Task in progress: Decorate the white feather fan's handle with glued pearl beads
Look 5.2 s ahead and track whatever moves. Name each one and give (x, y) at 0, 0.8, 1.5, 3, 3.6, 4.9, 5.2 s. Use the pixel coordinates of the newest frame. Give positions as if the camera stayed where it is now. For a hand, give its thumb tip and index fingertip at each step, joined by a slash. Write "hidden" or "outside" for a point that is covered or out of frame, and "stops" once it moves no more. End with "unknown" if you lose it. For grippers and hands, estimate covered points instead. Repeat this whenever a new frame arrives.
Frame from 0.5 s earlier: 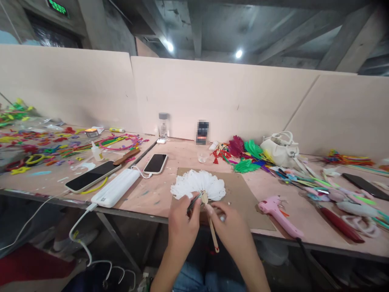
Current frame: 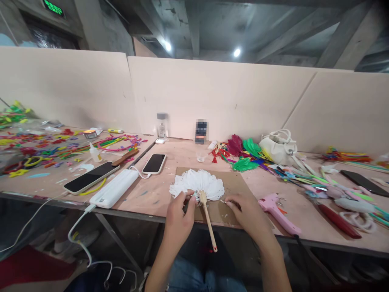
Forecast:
pale green tweezers: (187, 201) (206, 202) (211, 207) (216, 206) stops
left hand: (195, 198)/(196, 196) (218, 201)/(218, 206) (220, 206)/(220, 214) (219, 207)/(218, 212) (219, 207)/(218, 212) (221, 206)/(224, 199) (217, 207)/(222, 205)
right hand: (231, 202)/(224, 204) (223, 207)/(221, 209) (226, 210)/(222, 210) (224, 211)/(221, 212) (224, 209)/(221, 212) (235, 202)/(232, 202) (232, 206)/(227, 208)

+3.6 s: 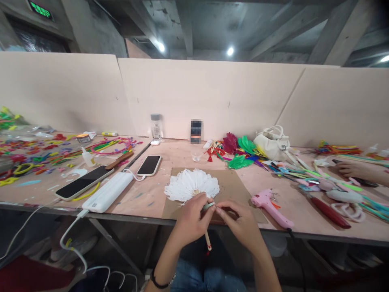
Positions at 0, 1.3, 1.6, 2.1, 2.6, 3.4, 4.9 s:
pink hot glue gun: (272, 208) (272, 208) (272, 208) (272, 208) (272, 208) (267, 206) (242, 216)
pale green tweezers: (208, 206) (210, 204) (210, 204) (214, 210) (210, 209) (204, 207) (203, 217)
short pearl bead strand: (215, 205) hidden hidden (219, 209) (218, 211) (208, 204) (205, 200)
left hand: (213, 206)/(213, 211) (215, 205)/(218, 197) (211, 206)/(216, 204) (215, 209)/(219, 213) (215, 212)/(219, 219) (206, 206)/(209, 206) (205, 205)/(206, 206)
right hand: (218, 208)/(215, 210) (229, 200)/(226, 200) (225, 204)/(221, 206) (222, 208)/(219, 212) (221, 212)/(219, 217) (254, 204)/(259, 196) (242, 226)/(228, 229)

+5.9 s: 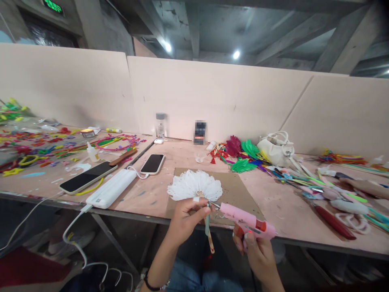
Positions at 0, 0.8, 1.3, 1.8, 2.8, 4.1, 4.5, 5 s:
white feather fan with wooden handle: (196, 187) (196, 187) (196, 187) (196, 187) (196, 187) (194, 187) (195, 175) (207, 174)
pink hot glue gun: (246, 220) (246, 220) (247, 220) (247, 220) (279, 218) stops
pale green tweezers: (207, 220) (207, 221) (207, 221) (207, 221) (202, 219) (183, 215) (182, 200) hidden
short pearl bead strand: (209, 203) (209, 203) (210, 203) (210, 203) (207, 203) (183, 193) (184, 194) (204, 208)
left hand: (211, 208)/(212, 212) (210, 209)/(212, 211) (210, 209)/(211, 211) (210, 208)/(211, 211) (207, 207)/(206, 206) (186, 196)/(182, 198) (184, 199)/(182, 200) (200, 214)/(207, 214)
right hand: (245, 229)/(234, 237) (246, 230)/(236, 242) (245, 229)/(238, 245) (245, 229)/(237, 242) (272, 226)/(260, 228) (204, 213)/(203, 219) (207, 206)/(207, 210) (213, 223)/(213, 218)

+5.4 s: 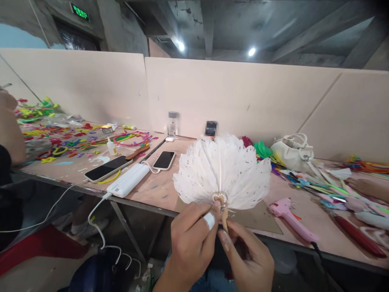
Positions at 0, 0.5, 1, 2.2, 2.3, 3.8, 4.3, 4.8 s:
right hand: (223, 230)/(223, 227) (222, 234)/(222, 230) (223, 235)/(223, 229) (223, 236)/(223, 230) stops

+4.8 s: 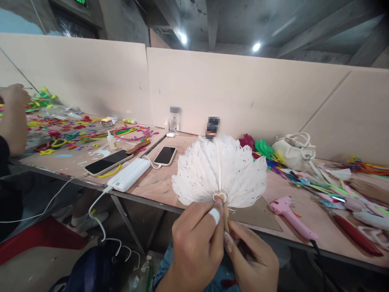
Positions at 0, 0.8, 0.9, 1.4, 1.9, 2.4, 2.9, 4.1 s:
white feather fan with wooden handle: (219, 175) (210, 178) (205, 178) (195, 181) stops
short pearl bead strand: (216, 196) (213, 192) (208, 188) hidden hidden hidden hidden hidden
short pearl bead strand: hidden hidden hidden (225, 203) (225, 200) (226, 198) (227, 196) (222, 201)
left hand: (220, 213)/(230, 217) (209, 208)/(215, 200) (201, 200)/(205, 195) (203, 195)/(205, 198) (214, 198)/(218, 196) (224, 200)/(224, 200) (221, 195)/(212, 207) (226, 201)/(221, 216)
right hand: (227, 234)/(224, 225) (219, 223)/(215, 216) (214, 215)/(210, 208) (230, 201)/(226, 197) (230, 200)/(226, 203) (232, 198)/(227, 201) (234, 197)/(229, 200) (227, 204)/(223, 207)

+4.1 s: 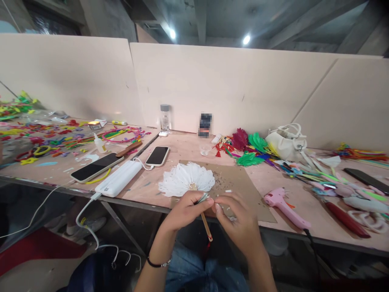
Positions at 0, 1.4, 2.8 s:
pink hot glue gun: (285, 208) (285, 208) (279, 202)
pale green tweezers: (202, 199) (227, 226) (208, 208)
short pearl bead strand: (215, 200) hidden (210, 189)
left hand: (218, 200)/(214, 215) (217, 225)/(236, 216) (212, 194)/(213, 199)
right hand: (220, 203)/(215, 206) (233, 224)/(230, 233) (275, 202)/(278, 211)

